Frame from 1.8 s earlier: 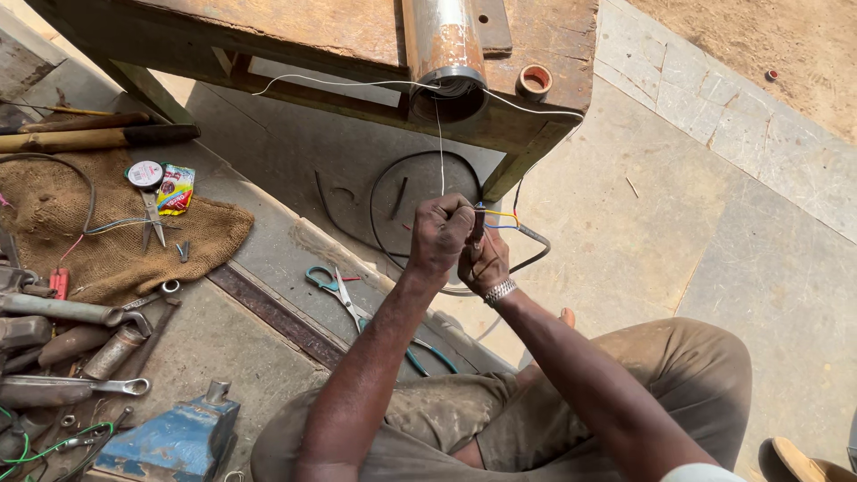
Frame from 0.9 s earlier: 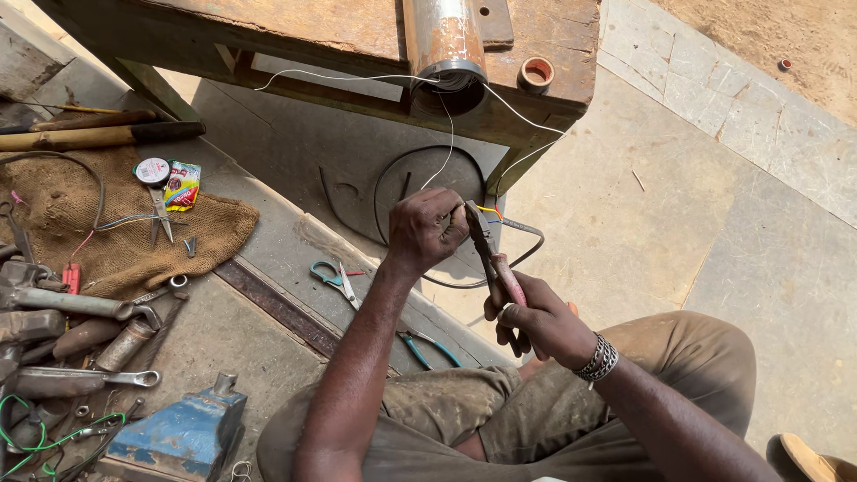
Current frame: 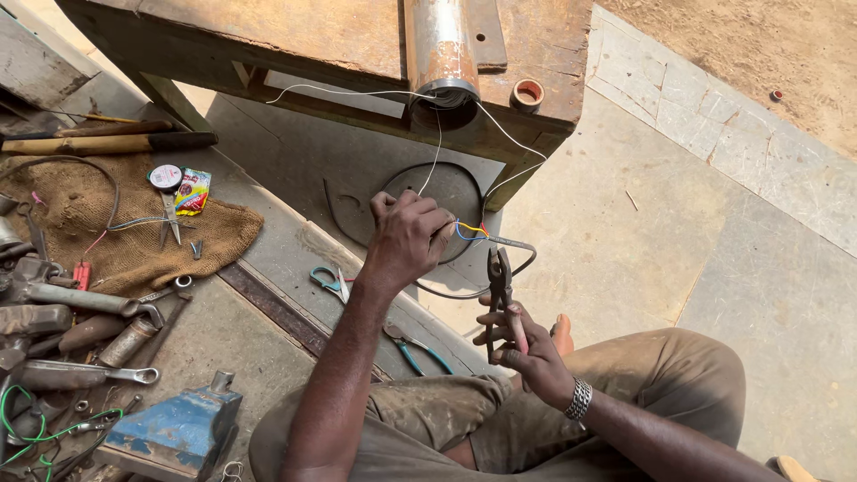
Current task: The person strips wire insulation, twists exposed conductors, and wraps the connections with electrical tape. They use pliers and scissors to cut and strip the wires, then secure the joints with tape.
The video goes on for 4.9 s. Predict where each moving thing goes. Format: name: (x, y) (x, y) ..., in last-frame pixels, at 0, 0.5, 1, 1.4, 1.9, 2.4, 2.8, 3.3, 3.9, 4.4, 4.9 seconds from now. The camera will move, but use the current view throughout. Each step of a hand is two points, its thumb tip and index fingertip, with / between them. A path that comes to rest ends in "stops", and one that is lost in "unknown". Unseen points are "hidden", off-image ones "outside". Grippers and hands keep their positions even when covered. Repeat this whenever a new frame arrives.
pliers with one pink handle: (502, 297) (445, 278) (465, 200) (529, 167) (464, 270) (464, 266) (474, 244) (475, 258) (465, 254) (462, 254) (475, 216)
black three-core cable: (520, 246) (515, 299) (466, 307) (446, 307) (440, 323) (440, 324) (436, 325) (443, 307) (436, 308) (434, 305) (445, 311)
thin white wire: (437, 151) (421, 185) (394, 181) (392, 164) (413, 159) (411, 162) (445, 168) (432, 155) (427, 153) (427, 154) (442, 153)
thin white wire: (542, 158) (471, 195) (481, 182) (492, 178) (486, 182) (487, 182) (507, 173) (507, 180) (504, 181) (503, 180) (516, 166)
left hand: (454, 229)/(448, 228) (422, 292)/(423, 277) (389, 265)/(396, 267) (401, 236)/(407, 232) (416, 242)/(413, 237) (420, 243)/(417, 240) (440, 247)/(445, 255) (427, 212)/(424, 224) (424, 216)/(418, 223) (422, 215)/(419, 220) (451, 234)/(448, 242)
right hand: (498, 349)/(483, 309) (460, 344)/(433, 305) (473, 265)/(452, 230) (525, 232)/(505, 198) (471, 312)/(472, 290) (472, 307)/(493, 304) (466, 238)/(463, 230) (472, 299)/(469, 283) (462, 294)/(473, 294) (455, 295)/(463, 292) (450, 193)/(450, 184)

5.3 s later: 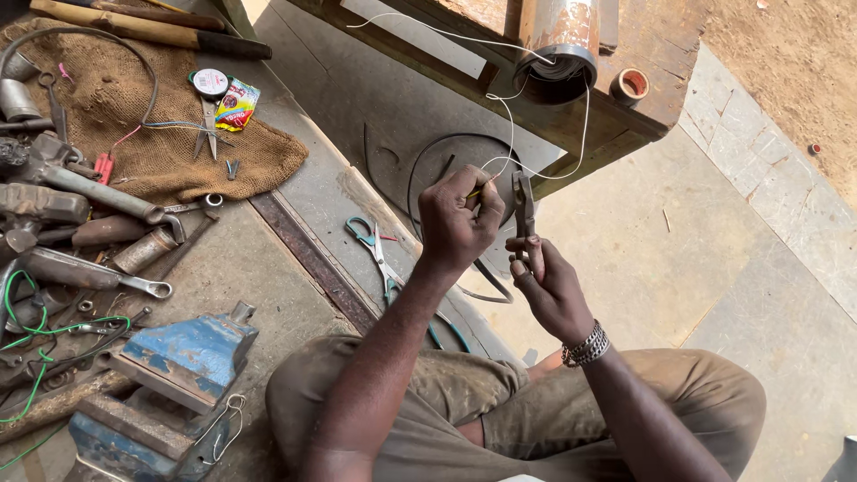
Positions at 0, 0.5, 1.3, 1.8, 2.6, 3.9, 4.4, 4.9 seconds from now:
pliers with one pink handle: (526, 224) (519, 238) (530, 208) (523, 237) (547, 228) (337, 290) stops
black three-core cable: (493, 281) (482, 285) (488, 279) (486, 285) (474, 278) (485, 293) (435, 285) (462, 296)
thin white wire: (510, 118) (520, 119) (507, 120) (523, 122) (500, 127) (524, 131) (457, 155) (474, 155)
thin white wire: (578, 163) (578, 163) (587, 164) (584, 163) (576, 165) (589, 157) (551, 172) (546, 176)
left hand: (490, 181)/(486, 190) (492, 189)/(487, 194) (493, 179)/(488, 192) (501, 189)/(495, 194) (492, 189)/(492, 198) (527, 199)/(511, 213) (459, 177)/(450, 196) (472, 232)/(454, 241)
right hand: (510, 260)/(508, 241) (509, 272)/(512, 266) (515, 232)/(511, 219) (509, 270)/(507, 265) (526, 226)/(524, 219) (390, 264)/(394, 258) (429, 334)/(430, 285) (455, 239)/(467, 235)

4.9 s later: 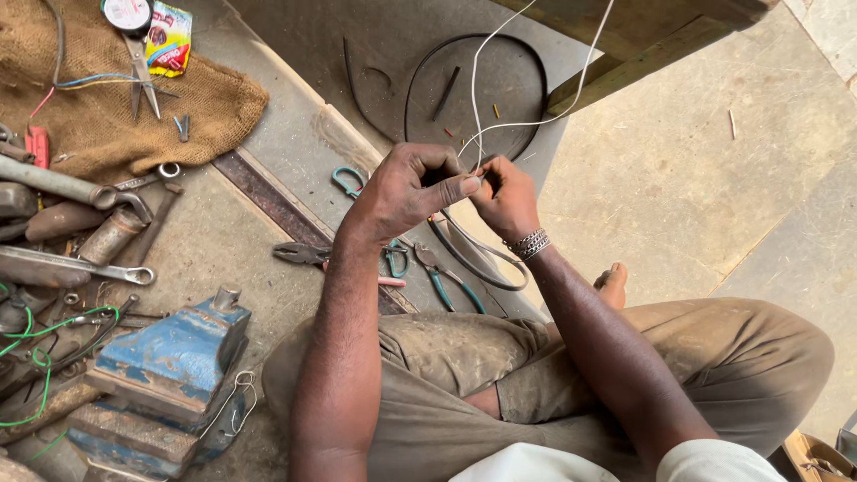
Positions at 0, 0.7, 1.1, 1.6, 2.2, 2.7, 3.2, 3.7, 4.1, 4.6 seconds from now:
roll of black electrical tape: (491, 178) (620, 126) (537, 195) (532, 217) (541, 211) (547, 223) (580, 113) (652, 97) (575, 129) (516, 180)
black three-core cable: (469, 264) (492, 272) (513, 292) (521, 274) (526, 277) (517, 270) (516, 261) (488, 271) (492, 266) (495, 260)
thin white wire: (474, 80) (489, 61) (503, 68) (496, 68) (503, 66) (478, 79) (488, 75) (589, 22) (577, 43) (603, 47)
thin white wire: (573, 103) (601, 96) (594, 109) (588, 101) (601, 96) (588, 101) (593, 71) (606, 71) (582, 82) (593, 85)
left hand: (476, 187)/(457, 195) (514, 203)/(508, 201) (520, 196)/(523, 180) (516, 194)/(510, 191) (519, 198)/(514, 189) (523, 199)/(512, 202) (509, 209)/(526, 166) (506, 196)/(511, 198) (484, 188)/(488, 181) (499, 181)/(495, 156)
right hand: (464, 180)/(477, 173) (606, 163)/(623, 143) (529, 231)/(546, 209) (528, 250)/(546, 228) (536, 248)/(552, 224) (553, 254)/(561, 237) (601, 113)/(568, 103) (701, 99)/(652, 80) (603, 121)/(570, 113) (516, 213)/(510, 188)

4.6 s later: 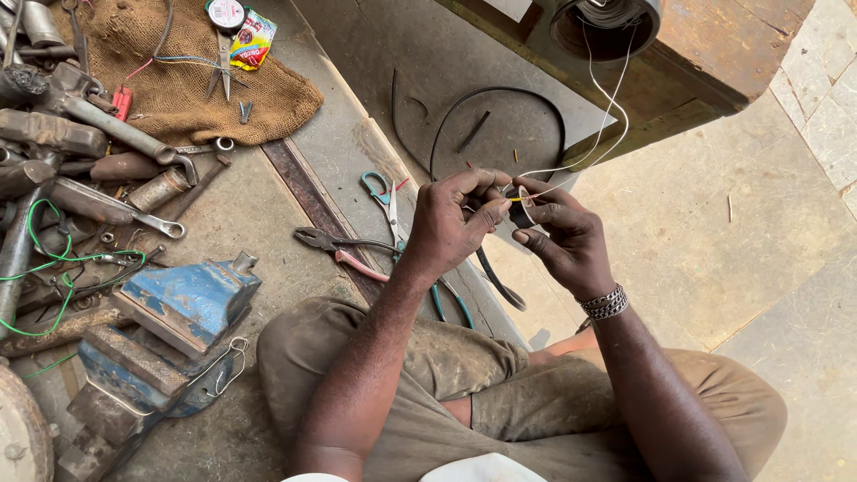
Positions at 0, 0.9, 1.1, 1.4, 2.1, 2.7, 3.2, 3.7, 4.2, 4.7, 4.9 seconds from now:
roll of black electrical tape: (522, 208) (526, 215) (526, 215) (532, 214) (528, 211) (521, 220) (528, 212) (519, 215) (524, 219) (519, 223) (518, 224)
left hand: (506, 204)/(506, 183) (511, 209)/(515, 195) (512, 211)/(516, 201) (517, 211)/(523, 199) (518, 213)/(520, 198) (505, 203)/(500, 200) (500, 202)/(508, 198) (503, 206)/(506, 193) (511, 210)/(517, 200) (514, 207)/(506, 210) (515, 208)/(499, 211)
right hand: (517, 236)/(515, 214) (518, 240)/(520, 221) (517, 241)/(518, 221) (522, 240)/(522, 222) (520, 237)/(523, 220) (514, 247)/(520, 232) (522, 237)/(521, 220) (513, 242)/(515, 222) (517, 245)/(517, 225) stops

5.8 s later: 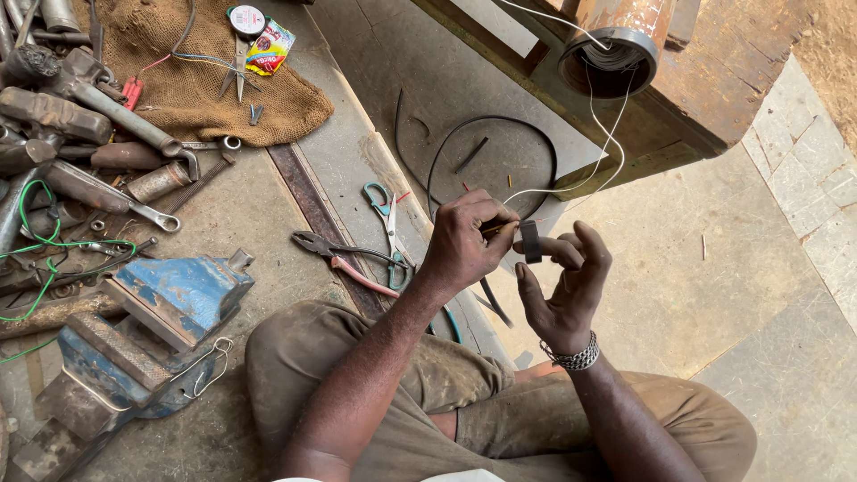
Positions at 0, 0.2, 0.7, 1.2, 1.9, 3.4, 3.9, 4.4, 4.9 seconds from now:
roll of black electrical tape: (530, 242) (547, 207) (533, 239) (550, 210) (540, 248) (534, 227) (536, 256) (559, 224) (544, 230)
black three-core cable: (491, 297) (494, 307) (496, 302) (495, 312) (497, 304) (496, 316) (496, 313) (501, 323) (495, 316)
thin white wire: (607, 134) (608, 126) (609, 136) (609, 135) (603, 142) (587, 149) (589, 147) (588, 142) (596, 145)
thin white wire: (600, 157) (622, 144) (601, 163) (612, 161) (593, 163) (609, 167) (590, 170) (605, 160) (597, 167)
left hand: (516, 227)/(513, 222) (529, 241)/(523, 239) (520, 230)/(520, 223) (518, 241)/(524, 235) (521, 228)/(521, 219) (532, 250)/(531, 240) (523, 240)/(525, 234) (519, 252)/(521, 255) (525, 242)/(524, 227)
right hand: (521, 261)/(577, 222) (542, 222)/(601, 177) (538, 252)/(575, 236) (540, 231)/(590, 209) (533, 269)/(573, 249) (540, 225)/(580, 206) (528, 272)/(565, 249) (547, 244)/(599, 216) (535, 248)/(584, 224)

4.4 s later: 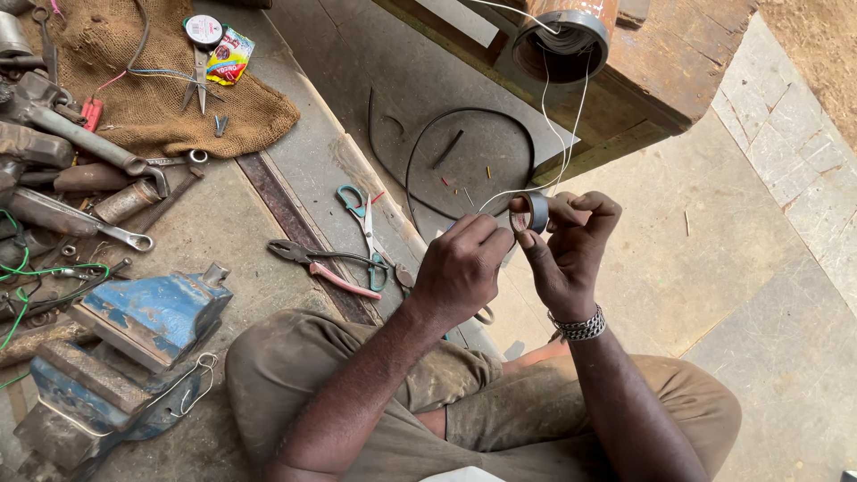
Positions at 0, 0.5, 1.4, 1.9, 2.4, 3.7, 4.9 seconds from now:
roll of black electrical tape: (530, 213) (519, 220) (543, 202) (514, 226) (540, 214) (518, 236) (498, 437)
black three-core cable: (482, 316) (475, 310) (482, 309) (480, 308) (484, 314) (485, 315) (461, 283)
thin white wire: (553, 129) (561, 131) (560, 132) (551, 137) (544, 137) (545, 135) (501, 116)
thin white wire: (572, 145) (564, 152) (576, 145) (564, 151) (566, 154) (558, 150) (519, 136)
left hand: (495, 244)/(496, 247) (500, 233)/(497, 218) (506, 242)/(503, 243) (510, 227)/(504, 219) (504, 237)/(505, 236) (506, 225)/(501, 221) (460, 188)/(458, 190)
right hand: (521, 233)/(569, 202) (511, 239)/(558, 210) (529, 218)/(575, 183) (530, 235)/(573, 205) (541, 247)/(595, 198) (536, 228)/(532, 203) (504, 455)/(465, 423)

